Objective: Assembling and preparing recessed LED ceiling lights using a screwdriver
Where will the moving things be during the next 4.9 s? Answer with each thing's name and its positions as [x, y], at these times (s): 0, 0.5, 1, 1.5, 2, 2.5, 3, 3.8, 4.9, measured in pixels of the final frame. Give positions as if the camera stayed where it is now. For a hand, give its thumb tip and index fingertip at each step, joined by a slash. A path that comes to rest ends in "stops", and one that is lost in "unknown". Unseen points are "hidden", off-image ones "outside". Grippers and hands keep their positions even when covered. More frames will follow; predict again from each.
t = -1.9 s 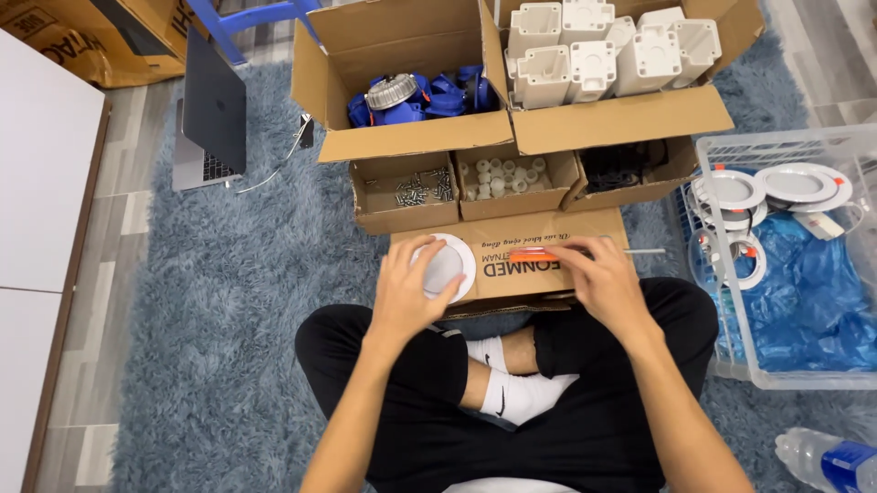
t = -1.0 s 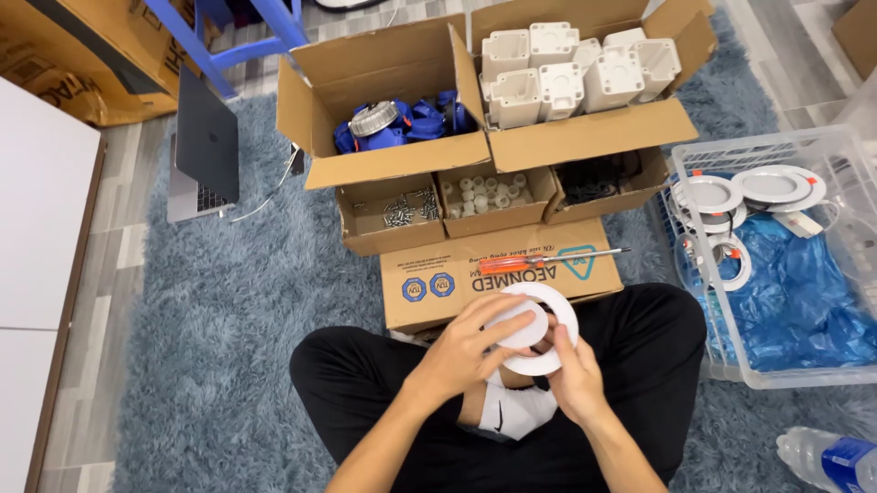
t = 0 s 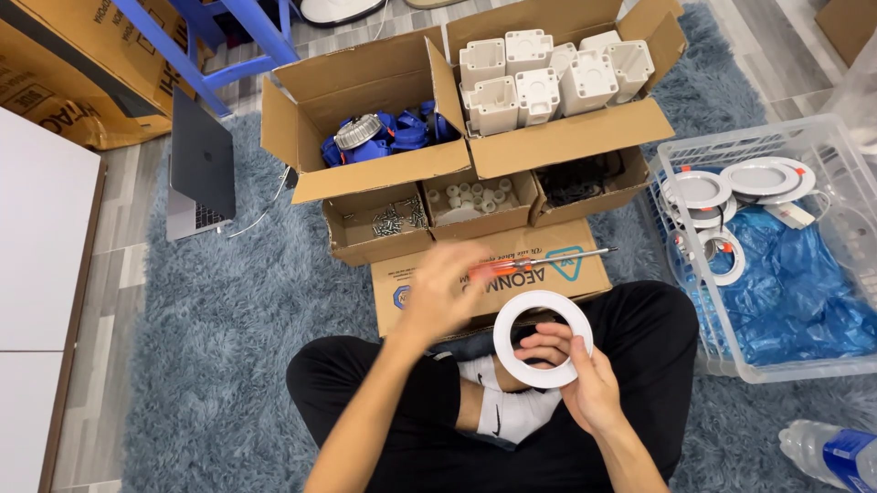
white trim ring: [543, 338] [522, 343] [506, 351] [490, 388] [470, 383] [461, 360] [499, 361] [576, 38] [587, 48]
left hand: [489, 273]/[487, 255] [494, 362]/[500, 344] [485, 379]/[482, 343] [467, 394]/[463, 408] [435, 400]/[437, 383] [431, 384]/[429, 364] [456, 380]/[461, 368] [491, 398]/[491, 384] [506, 388]/[498, 386]
right hand: [579, 336]/[542, 329] [553, 351]/[543, 337] [540, 365]/[533, 350] [523, 392]/[517, 372] [500, 379]/[491, 366] [494, 376]/[492, 363] [531, 353]/[524, 342] [588, 45]/[585, 37] [734, 199]/[737, 203]

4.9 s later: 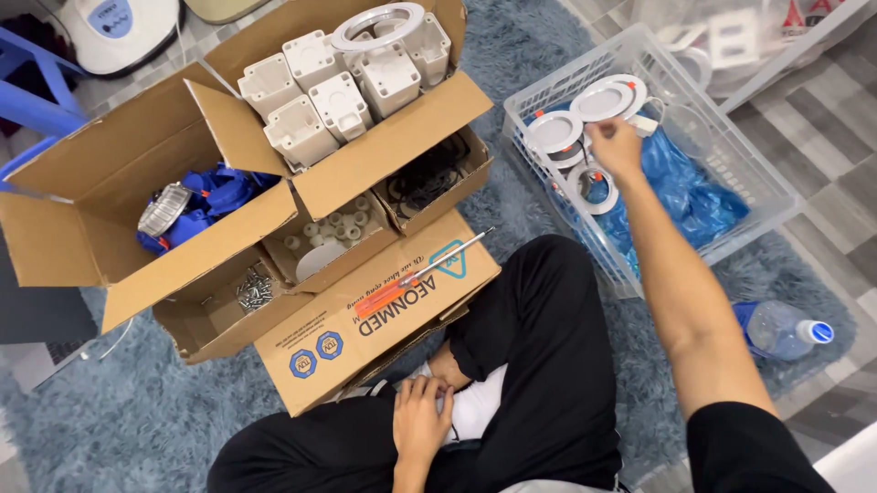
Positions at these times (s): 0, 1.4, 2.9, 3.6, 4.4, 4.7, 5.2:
white trim ring: [554, 131] [416, 358] [366, 439] [323, 391] [310, 379] stops
LED light body with orange clips: [554, 134] [420, 365] [382, 450] [440, 390] [424, 398] [408, 398] [390, 381]
white diffuser disc: [554, 131] [415, 359] hidden hidden hidden [455, 406] [455, 406]
left hand: [449, 390]/[441, 391] [401, 458]/[361, 375] [333, 477]/[353, 390] [255, 426]/[275, 380] [452, 444]/[390, 368] [438, 428]/[383, 370] [426, 401]/[375, 350]
right hand: [590, 129]/[594, 131] [450, 395]/[454, 391] [397, 457]/[388, 420] [466, 354]/[432, 354] [461, 338]/[442, 365] [457, 363]/[439, 357] [399, 313]/[382, 288]

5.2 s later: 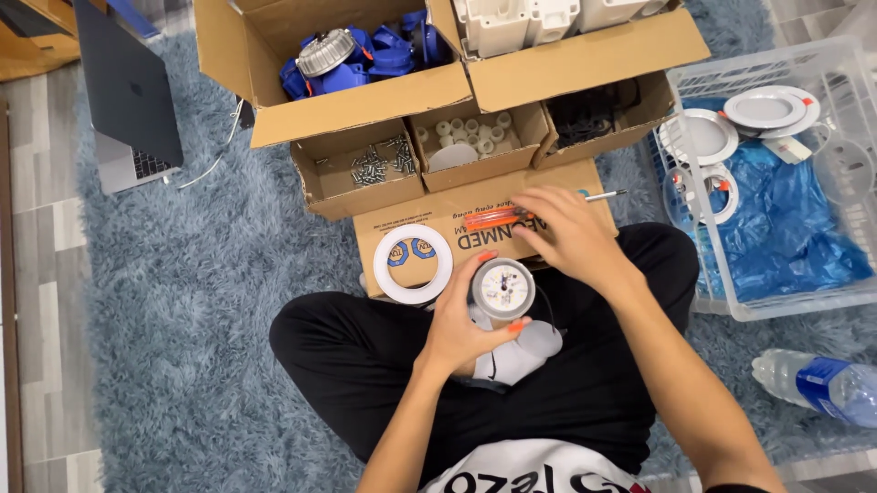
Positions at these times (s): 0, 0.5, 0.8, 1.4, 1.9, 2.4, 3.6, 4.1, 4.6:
orange-handled screwdriver: [528, 211] [605, 196] [724, 224] [625, 225] [604, 231] [564, 241] [568, 237] [554, 261] [548, 263]
LED light body with orange clips: [503, 288] [511, 257] stops
left hand: [524, 320]/[490, 255] [535, 288]/[498, 222] [530, 285]/[495, 221] stops
right hand: [517, 230]/[512, 199] [577, 205]/[592, 167] [715, 228]/[856, 220] [616, 238]/[697, 197] [595, 249]/[663, 211] [554, 249]/[584, 208] [557, 243]/[605, 197] [535, 274]/[554, 259] [532, 272]/[546, 268]

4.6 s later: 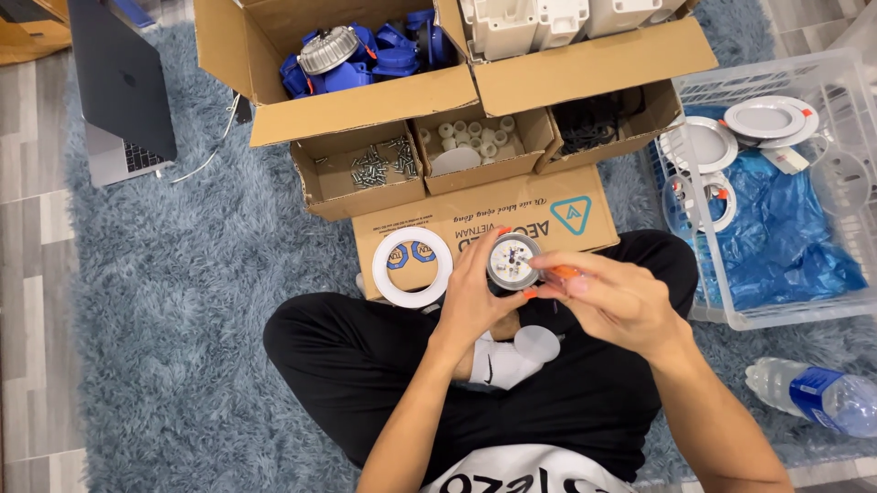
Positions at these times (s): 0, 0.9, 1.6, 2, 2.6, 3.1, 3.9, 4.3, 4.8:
orange-handled screwdriver: [555, 273] [570, 249] [545, 258] [544, 256] [540, 268] [545, 262] [545, 264] [551, 257] [570, 261]
right hand: [541, 283]/[558, 281] [559, 265]/[620, 227] [530, 269]/[567, 241] [524, 265]/[557, 235] [529, 277]/[548, 260] [524, 268]/[555, 241] [526, 269]/[558, 243] [540, 265]/[584, 229] [565, 272]/[630, 226]

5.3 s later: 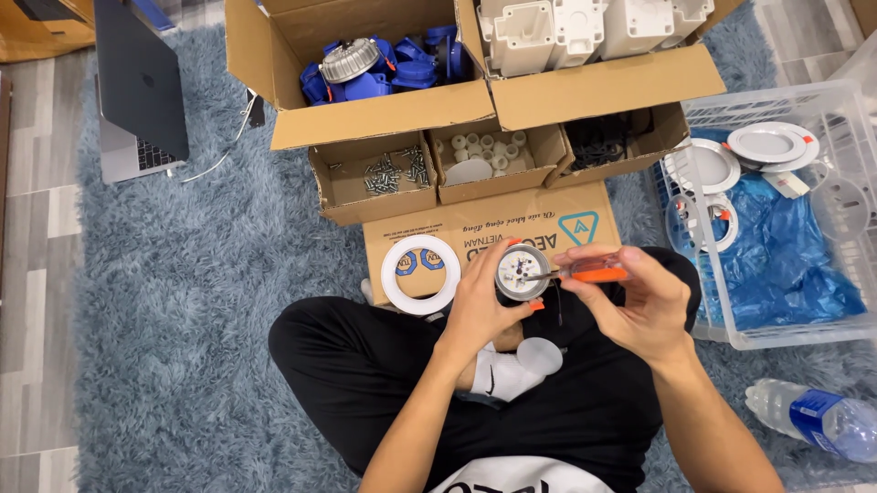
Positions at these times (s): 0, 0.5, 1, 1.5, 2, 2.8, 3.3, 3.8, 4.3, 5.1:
orange-handled screwdriver: [573, 271] [562, 285] [565, 286] [563, 286] [569, 283] [570, 282] [579, 283] [575, 282] [615, 266] [592, 247]
LED light body with orange clips: [522, 273] [521, 274] [522, 274] [522, 273] [523, 274] [522, 274] [523, 273] [523, 272] [522, 274] [499, 307]
left hand: [534, 304]/[512, 237] [534, 305]/[513, 237] [533, 307]/[513, 237] [533, 308]/[513, 238] [534, 307]/[515, 238] [533, 308]/[514, 239] [531, 307]/[513, 238] [533, 306]/[514, 238] [541, 312]/[513, 242] [462, 312]/[514, 267]
right hand: [565, 285]/[622, 239] [551, 300]/[586, 274] [552, 299]/[589, 272] [556, 299]/[592, 274] [558, 295]/[601, 264] [560, 297]/[607, 266] [569, 299]/[619, 272] [562, 299]/[616, 265] [603, 280]/[694, 252] [624, 246]/[679, 231]

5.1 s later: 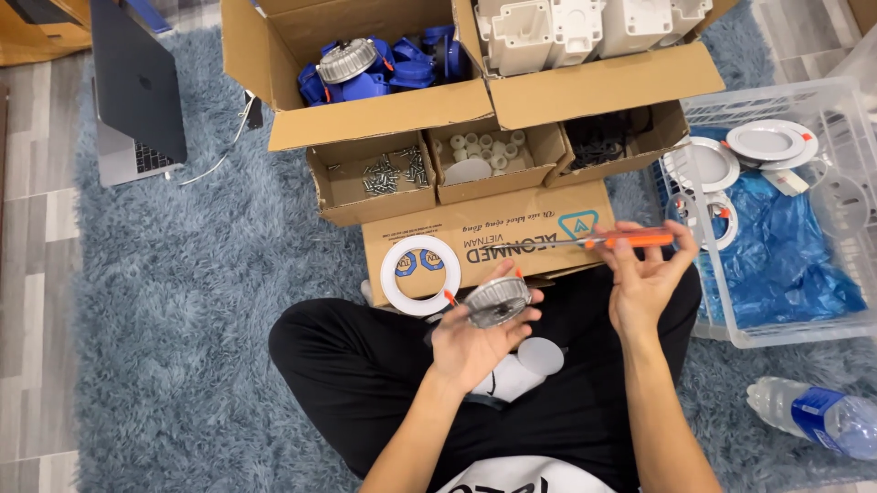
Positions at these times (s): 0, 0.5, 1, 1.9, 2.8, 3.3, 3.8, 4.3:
orange-handled screwdriver: [589, 241] [546, 245] [549, 238] stops
LED light body with orange clips: [497, 301] [499, 301] [512, 305] [518, 312] [518, 326] [519, 332] [510, 320] [517, 327]
left hand: [460, 306]/[512, 261] [450, 286]/[527, 301] [469, 293]/[531, 289] [499, 333]/[469, 302] [496, 348]/[475, 302] [497, 358]/[472, 328] [491, 343]/[452, 334] [487, 346]/[478, 324]
right hand: [621, 240]/[675, 224] [566, 257]/[584, 244] [533, 334]/[541, 278] [535, 323]/[557, 297] [544, 336]/[559, 307] [544, 331]/[560, 314] [534, 328]/[559, 310] [544, 325]/[560, 315]

